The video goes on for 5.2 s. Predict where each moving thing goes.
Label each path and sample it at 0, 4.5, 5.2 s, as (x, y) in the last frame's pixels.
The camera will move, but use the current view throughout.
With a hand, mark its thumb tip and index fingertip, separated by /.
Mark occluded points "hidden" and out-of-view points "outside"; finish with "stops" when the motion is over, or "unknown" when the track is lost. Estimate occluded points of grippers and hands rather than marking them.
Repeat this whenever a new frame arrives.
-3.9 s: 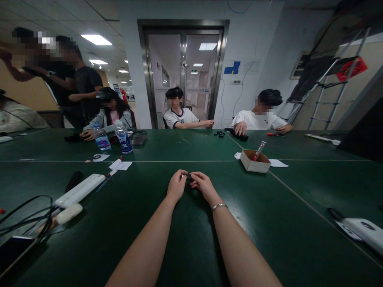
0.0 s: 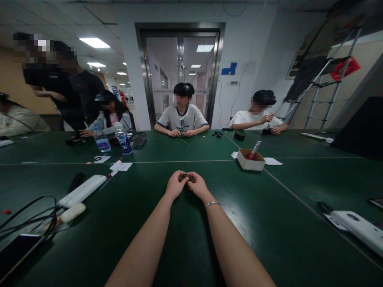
left hand: (187, 178)/(186, 176) (182, 181)/(185, 181) (179, 174)/(178, 172)
right hand: (187, 182)/(186, 176) (257, 245)/(246, 223) (179, 177)/(181, 174)

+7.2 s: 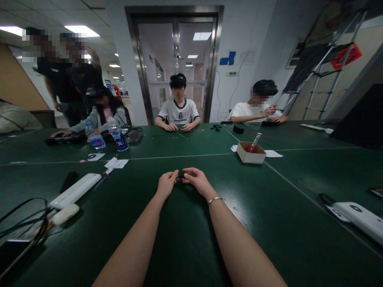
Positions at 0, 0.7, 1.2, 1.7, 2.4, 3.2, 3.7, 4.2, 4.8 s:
left hand: (179, 171)/(178, 181) (178, 171)/(178, 179) (178, 172)/(178, 179) (177, 170)/(178, 174) (181, 168)/(181, 166) stops

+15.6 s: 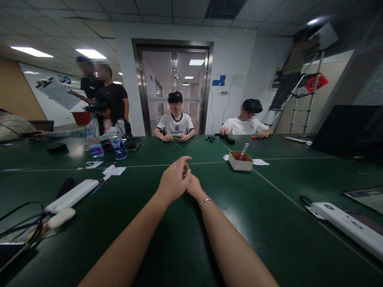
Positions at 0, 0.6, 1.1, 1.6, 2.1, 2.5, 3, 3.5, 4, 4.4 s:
left hand: (189, 171)/(192, 160) (180, 178)/(180, 170) (177, 176)/(178, 175) (175, 173)/(176, 174) stops

